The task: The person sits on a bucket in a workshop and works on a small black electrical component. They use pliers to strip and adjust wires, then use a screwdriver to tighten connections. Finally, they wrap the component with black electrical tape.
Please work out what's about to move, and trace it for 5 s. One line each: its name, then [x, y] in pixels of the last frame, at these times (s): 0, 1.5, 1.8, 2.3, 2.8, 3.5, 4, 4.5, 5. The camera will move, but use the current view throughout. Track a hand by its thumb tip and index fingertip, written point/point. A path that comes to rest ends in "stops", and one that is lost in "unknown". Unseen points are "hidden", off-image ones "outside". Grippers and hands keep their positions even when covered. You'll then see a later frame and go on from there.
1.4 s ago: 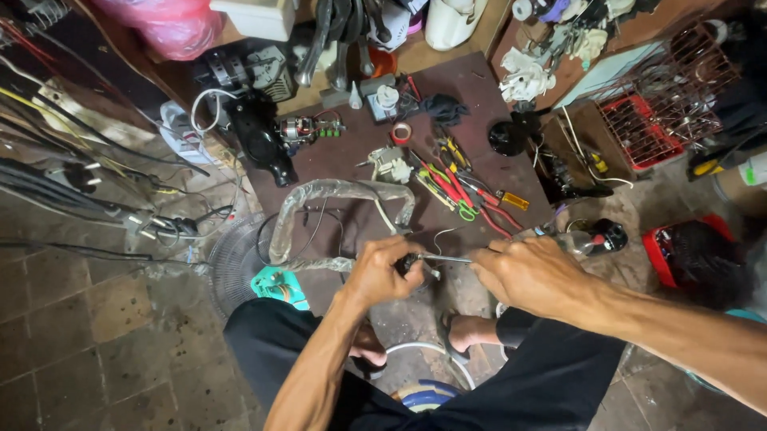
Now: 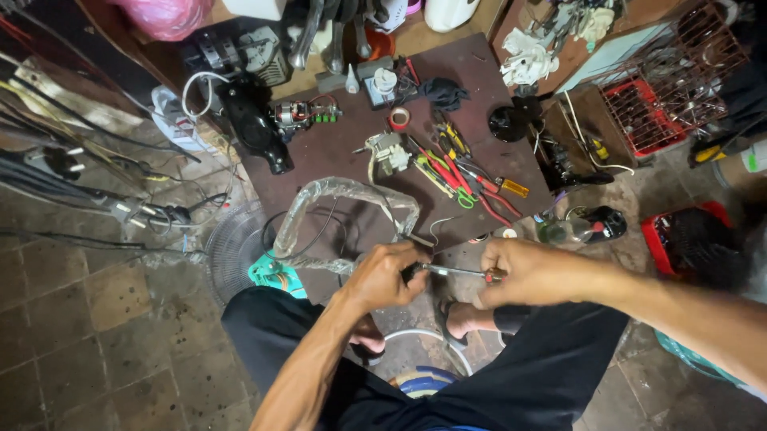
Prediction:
black electrical component with plastic-wrapped loop frame and wires: [356, 233] [356, 242] [355, 238] [357, 242] [353, 245] stops
thin metal file with flat red handle: [485, 275] [497, 292] [485, 278] [486, 289] [486, 279] [490, 293] [494, 290] [484, 290] [478, 286]
left hand: [425, 275]/[428, 265] [429, 282]/[431, 276] [429, 279]/[430, 271] [432, 282]/[421, 285] [427, 276]/[428, 266] [435, 290]/[432, 285] [431, 289]/[425, 285] [430, 286]/[434, 278] [432, 287]/[424, 284]
right hand: [482, 291]/[489, 285] [485, 290]/[489, 301] [491, 296]/[493, 284] [486, 293]/[489, 304] [495, 288]/[496, 285] [490, 297]/[508, 303] [488, 311]/[498, 298] [466, 328]/[505, 297] [474, 289]/[495, 306]

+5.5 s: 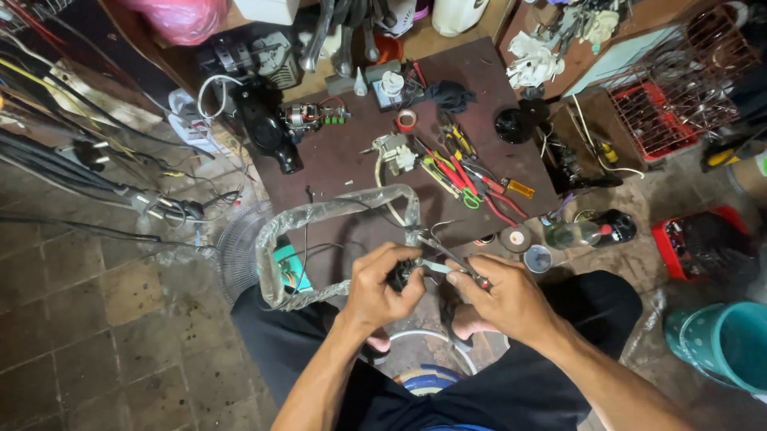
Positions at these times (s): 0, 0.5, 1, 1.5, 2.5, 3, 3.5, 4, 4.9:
thin metal file with flat red handle: [475, 275] [476, 288] [481, 280] [480, 286] [486, 282] [496, 289] [495, 265] [479, 291] [470, 290]
left hand: [422, 266]/[423, 254] [423, 269]/[423, 254] [414, 269]/[416, 258] [414, 279]/[418, 270] [426, 277]/[431, 269] [436, 280]/[422, 284] [419, 261]/[424, 252] [415, 265]/[417, 250] [403, 257]/[406, 245]
right hand: [455, 277]/[464, 286] [454, 286]/[469, 296] [474, 302]/[467, 271] [503, 308]/[477, 279] [467, 314]/[511, 291] [485, 288]/[504, 305] [466, 280]/[470, 278] [451, 291]/[470, 310] [458, 305]/[452, 289]

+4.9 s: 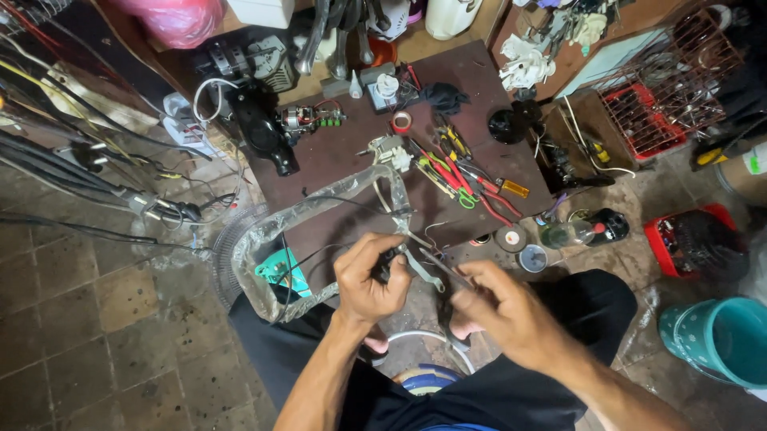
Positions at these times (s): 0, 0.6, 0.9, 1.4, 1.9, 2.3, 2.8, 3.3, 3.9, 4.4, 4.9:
black electrical component with plastic-wrapped loop frame and wires: [336, 245] [339, 245] [339, 245] [347, 246] [343, 245] [338, 245] [339, 250] [337, 251] [345, 254] [352, 255] [369, 244]
thin metal file with flat red handle: [467, 285] [486, 271] [482, 274] [478, 276] [474, 269] [479, 278] [475, 287] [468, 292] [469, 292] [462, 290] [479, 230]
left hand: [402, 252]/[404, 242] [425, 267]/[422, 262] [431, 270]/[425, 267] [438, 273]/[435, 265] [428, 266]/[430, 260] [415, 256]/[420, 243] [411, 259]/[412, 244] [397, 266]/[401, 237] [394, 266]/[399, 231] [363, 248]/[379, 218] [336, 222]/[376, 217]
right hand: [456, 300]/[450, 284] [487, 282]/[485, 264] [451, 327]/[499, 273] [456, 309]/[502, 290] [469, 267]/[500, 291] [451, 279]/[474, 295] [445, 286]/[475, 306] [435, 291]/[462, 315] [435, 291]/[459, 315] [435, 288]/[445, 306] [474, 235]/[474, 224]

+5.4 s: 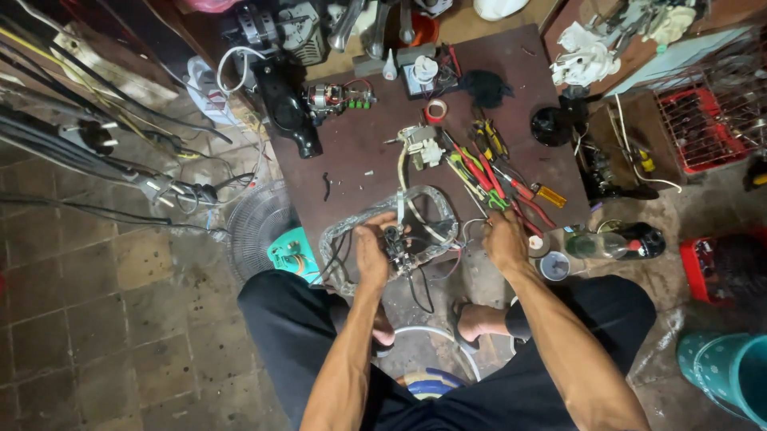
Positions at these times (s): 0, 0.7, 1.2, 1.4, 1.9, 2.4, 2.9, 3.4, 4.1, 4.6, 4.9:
red-handled screwdriver: [472, 165] [472, 165] [472, 165] [472, 165] [472, 165] [472, 165] [485, 149] [480, 93] [480, 323] [465, 326] [456, 327]
black cloth rag: [484, 87] [484, 87] [484, 87] [484, 87] [484, 87] [484, 87] [484, 87] [474, 85] [435, 335] [440, 317] [431, 326]
left hand: [353, 226]/[393, 216] [340, 276]/[363, 276] [418, 363]/[408, 350] [415, 350]/[407, 339] [413, 326]/[406, 315] [413, 328]/[406, 318] [414, 329]/[405, 321] [410, 322]/[399, 322] [422, 319]/[419, 332] [431, 334]/[438, 308] [427, 335]/[425, 312]
right hand: [484, 227]/[486, 216] [492, 227]/[496, 232] [499, 219]/[496, 213] [491, 171]/[490, 177] [503, 207]/[498, 205] [472, 185]/[483, 165] [486, 165]/[485, 166] [482, 99]/[480, 96] [473, 303]/[458, 304] [450, 334]/[449, 326] [445, 332]/[445, 324]

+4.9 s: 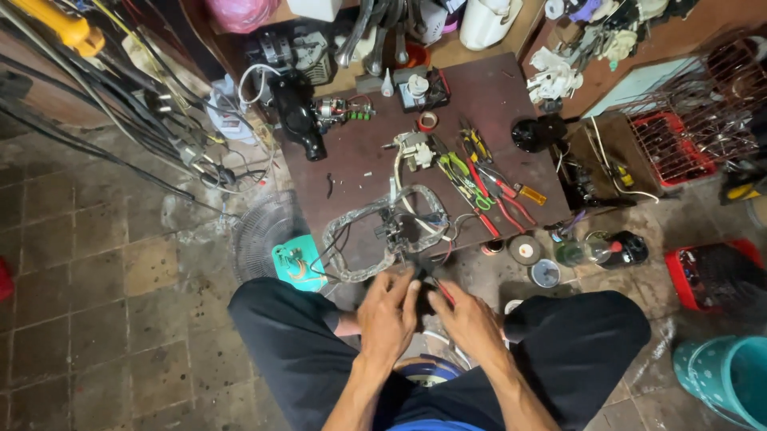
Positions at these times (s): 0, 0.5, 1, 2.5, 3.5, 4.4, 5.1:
red-handled screwdriver: [446, 293] [457, 308] hidden [469, 306] hidden [480, 269] hidden
black cloth rag: [423, 291] [428, 322] [424, 312] [435, 290] [439, 289] [444, 257] [431, 253]
left hand: [418, 285]/[417, 268] [432, 312]/[406, 316] [419, 304]/[418, 305] [423, 286]/[422, 282] [426, 266]/[425, 260] [406, 245]/[387, 219] [424, 263]/[423, 238]
right hand: [436, 294]/[436, 292] [439, 311]/[432, 302] [441, 295]/[437, 292] [447, 303]/[450, 300] [449, 282]/[450, 296] [460, 259]/[459, 253] [446, 254]/[459, 259]

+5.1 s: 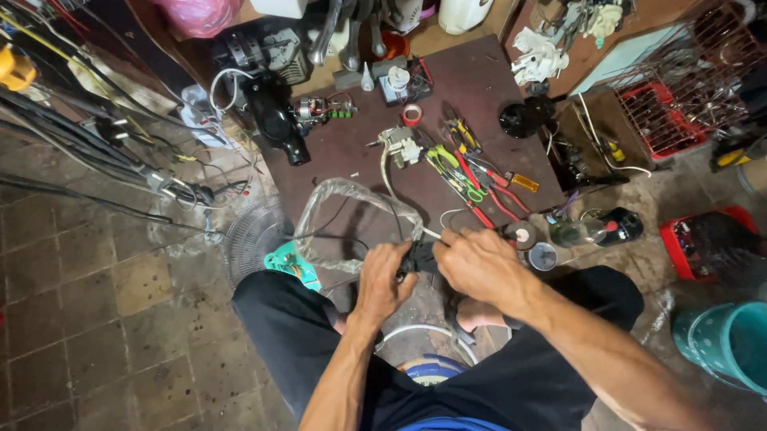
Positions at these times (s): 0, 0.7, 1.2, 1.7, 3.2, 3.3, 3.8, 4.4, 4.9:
red-handled screwdriver: hidden hidden hidden hidden hidden hidden [432, 189] [453, 188] [499, 176]
black cloth rag: [422, 257] [415, 256] [428, 265] [418, 258] [427, 262] [431, 260] [419, 258] [415, 247] [416, 235]
left hand: [416, 269]/[412, 244] [413, 270]/[409, 245] [421, 274]/[418, 248] [415, 272]/[409, 244] [422, 282]/[413, 232] [420, 284]/[416, 236] [415, 284]/[410, 231] [415, 285]/[406, 231] [403, 280]/[387, 223]
right hand: [438, 258]/[451, 262] [436, 262]/[451, 263] [450, 265]/[459, 267] [436, 255]/[451, 260] [446, 257]/[463, 256] [446, 251]/[460, 246] [431, 245]/[439, 240] [432, 246]/[436, 248] [452, 223]/[448, 227]

